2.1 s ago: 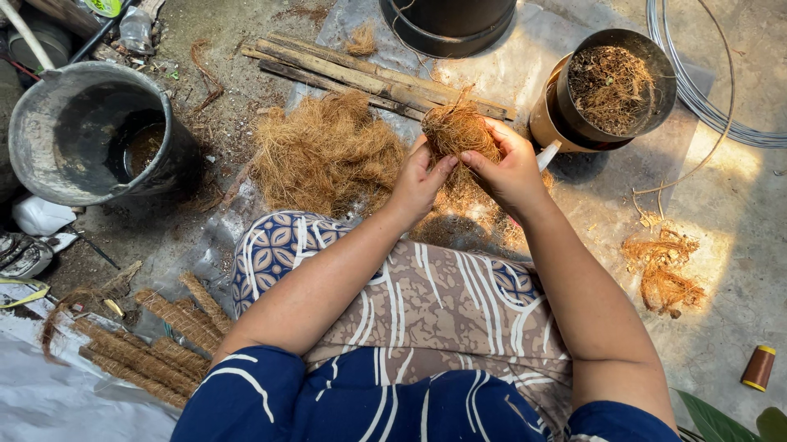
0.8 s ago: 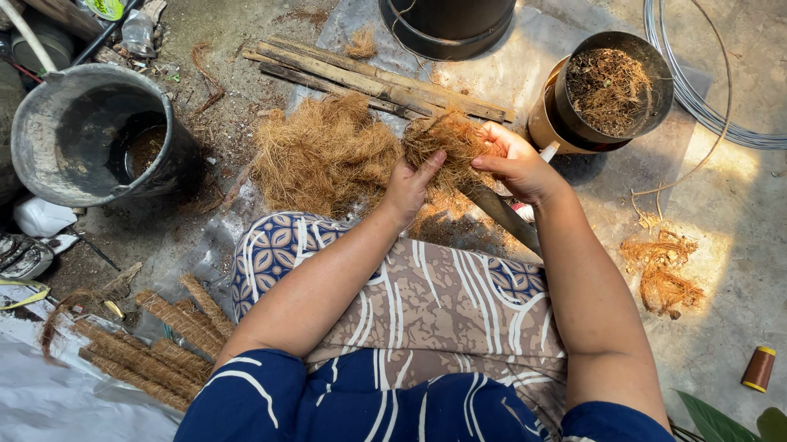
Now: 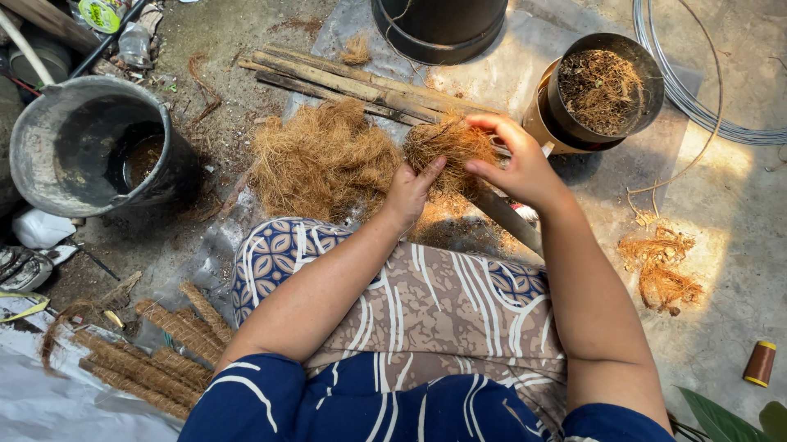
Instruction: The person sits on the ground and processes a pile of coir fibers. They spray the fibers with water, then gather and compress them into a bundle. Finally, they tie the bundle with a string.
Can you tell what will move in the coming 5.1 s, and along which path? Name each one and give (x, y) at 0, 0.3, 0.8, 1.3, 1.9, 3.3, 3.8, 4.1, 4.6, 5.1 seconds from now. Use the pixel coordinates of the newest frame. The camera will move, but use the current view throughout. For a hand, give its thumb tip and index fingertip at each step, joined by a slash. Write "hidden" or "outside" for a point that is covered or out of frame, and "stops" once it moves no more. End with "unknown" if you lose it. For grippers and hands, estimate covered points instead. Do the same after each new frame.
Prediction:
bamboo stick wrapped in coir fiber: (455, 162) (455, 160) (444, 163) (449, 160) (450, 163) (450, 161) (449, 168) (449, 168) (450, 166) (479, 147)
left hand: (441, 162)/(440, 170) (438, 159)/(420, 175) (419, 162)/(443, 161) (427, 158)/(438, 178) (433, 157)/(433, 184) (437, 165)/(441, 174) (434, 151)/(432, 141) (434, 144)/(438, 141) (433, 143)/(444, 132) (460, 208)/(450, 156)
right hand: (470, 170)/(475, 130) (481, 145)/(486, 135) (470, 173)/(445, 162) (446, 176)/(465, 139) (461, 160)/(464, 138) (454, 178)/(456, 146) (448, 179)/(442, 147) (452, 182)/(450, 152) (456, 181)/(463, 115) (486, 155)/(484, 113)

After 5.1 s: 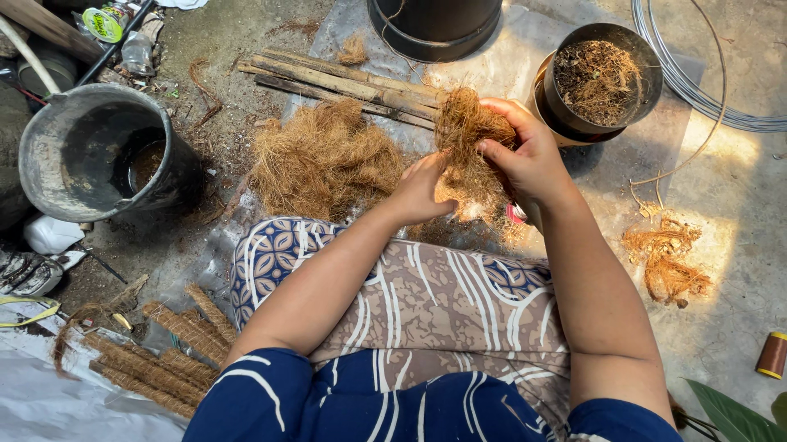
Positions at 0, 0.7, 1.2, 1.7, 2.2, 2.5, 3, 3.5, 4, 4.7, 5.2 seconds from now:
bamboo stick wrapped in coir fiber: (473, 141) (449, 162) (437, 163) (437, 157) (443, 151) (442, 158) (444, 167) (420, 152) (421, 155) (419, 162) (420, 163)
left hand: (459, 204)/(448, 152) (404, 121)/(409, 125) (410, 132)/(414, 126) (405, 139)/(423, 142) (427, 156)/(429, 154) (436, 165)/(437, 157) (442, 165)/(420, 170) (417, 143)/(406, 150) (421, 143)/(421, 139) (422, 146)/(426, 147) (433, 161)/(436, 154)
right hand: (481, 149)/(477, 107) (456, 175)/(449, 137) (437, 177)/(430, 140) (446, 171)/(439, 132) (444, 165)/(440, 124) (441, 168)/(433, 138) (454, 152)/(453, 129) (426, 178)/(431, 139) (429, 169)/(429, 142) (433, 162)/(431, 151) (426, 140)/(412, 131)

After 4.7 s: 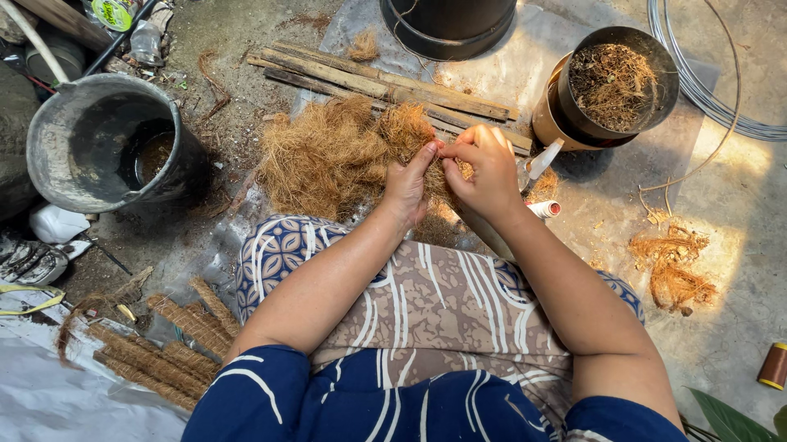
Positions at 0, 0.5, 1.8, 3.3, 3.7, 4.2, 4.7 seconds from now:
bamboo stick wrapped in coir fiber: (430, 162) (431, 163) (445, 171) (426, 154) (432, 177) (440, 183) (444, 169)
left hand: (433, 146)/(437, 147) (444, 161)/(446, 154) (450, 156)/(452, 149) (422, 120)/(427, 113) (441, 146)/(452, 125) (445, 152)/(450, 141) (446, 150)/(417, 114)
right hand: (445, 163)/(444, 152) (438, 141)/(424, 130) (454, 151)/(447, 141) (490, 142)/(476, 103) (415, 181)/(391, 160) (400, 145)/(399, 138) (438, 137)/(424, 118)

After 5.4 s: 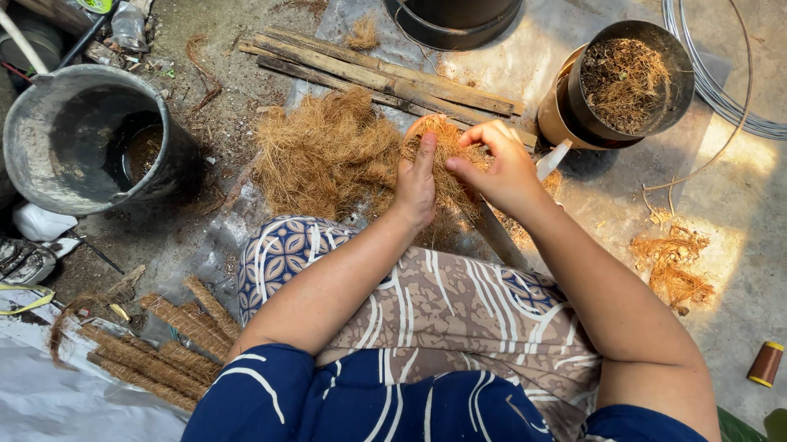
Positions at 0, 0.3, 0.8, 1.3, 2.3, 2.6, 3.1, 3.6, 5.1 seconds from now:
bamboo stick wrapped in coir fiber: (453, 174) (456, 180) (455, 178) (455, 175) (451, 157) (444, 147) (444, 145) (445, 157) (414, 198)
left hand: (427, 133)/(435, 154) (446, 143)/(429, 174) (440, 138)/(453, 132) (445, 140)/(457, 129) (431, 128)/(445, 112) (437, 124)/(435, 91) (456, 140)/(459, 121) (450, 131)/(446, 125) (407, 159)/(404, 161)
right hand: (452, 167)/(468, 147) (465, 155)/(480, 153) (474, 167)/(484, 155) (457, 190)/(473, 176) (442, 183)/(462, 129) (441, 174)/(443, 148) (440, 170)/(439, 138) (446, 180)/(456, 140) (514, 250)/(510, 243)

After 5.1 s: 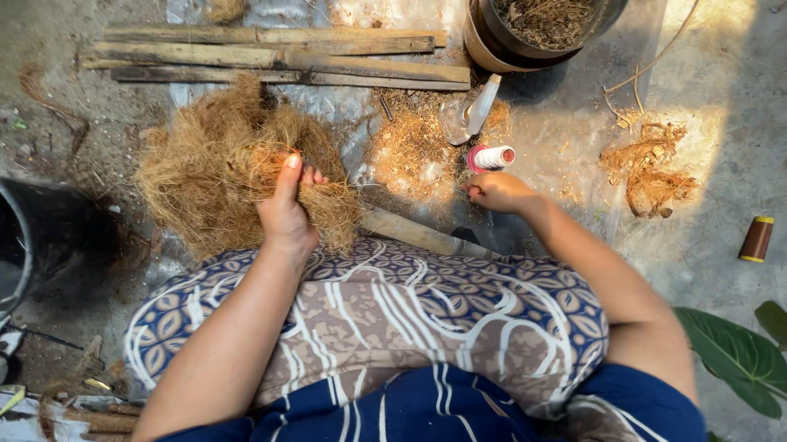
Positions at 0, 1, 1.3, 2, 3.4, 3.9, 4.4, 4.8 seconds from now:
bamboo stick wrapped in coir fiber: (322, 200) (337, 199) (352, 207) (364, 222) (335, 215) (337, 187) (312, 206) (287, 285)
white thread spool with pink base: (491, 157) (491, 157) (486, 156) (476, 154) (358, 165) hidden hidden hidden
left hand: (296, 159)/(296, 160) (318, 159)/(318, 164) (344, 169)/(346, 171) (357, 178)/(357, 173) (327, 181)/(330, 178) (325, 147)/(342, 153) (273, 188)/(285, 168) (246, 267)/(273, 262)
right hand: (470, 200)/(465, 192) (422, 171)/(426, 169) (423, 163)/(429, 155) (487, 157)/(508, 143) (386, 143)/(387, 143) (369, 108)/(373, 107) (380, 121)/(385, 117) (284, 157)/(286, 148)

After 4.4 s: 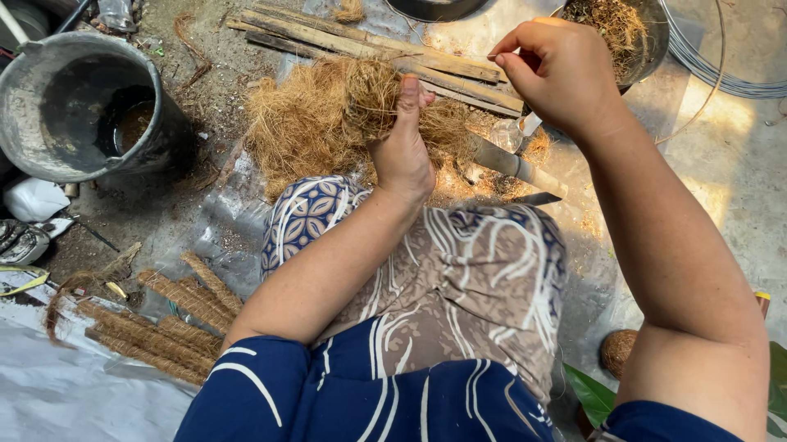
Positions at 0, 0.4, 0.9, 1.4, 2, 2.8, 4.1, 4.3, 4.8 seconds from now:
bamboo stick wrapped in coir fiber: (424, 120) (400, 161) (375, 208) (392, 212) (406, 201) (406, 196) (398, 204) (397, 205) (391, 210)
left hand: (409, 91)/(413, 89) (382, 130)/(392, 144) (342, 169)/(355, 174) (379, 166)/(389, 181) (397, 157)/(412, 170) (397, 157)/(412, 162) (345, 199)/(340, 189) (343, 200)/(342, 201) (319, 206)/(316, 205)
right hand: (503, 59)/(504, 59) (428, 68)/(428, 65) (352, 130)/(347, 123) (382, 158)/(380, 153) (387, 147)/(364, 133) (419, 133)/(403, 137) (370, 163)/(364, 154) (368, 164)/(368, 158) (357, 177)/(393, 174)

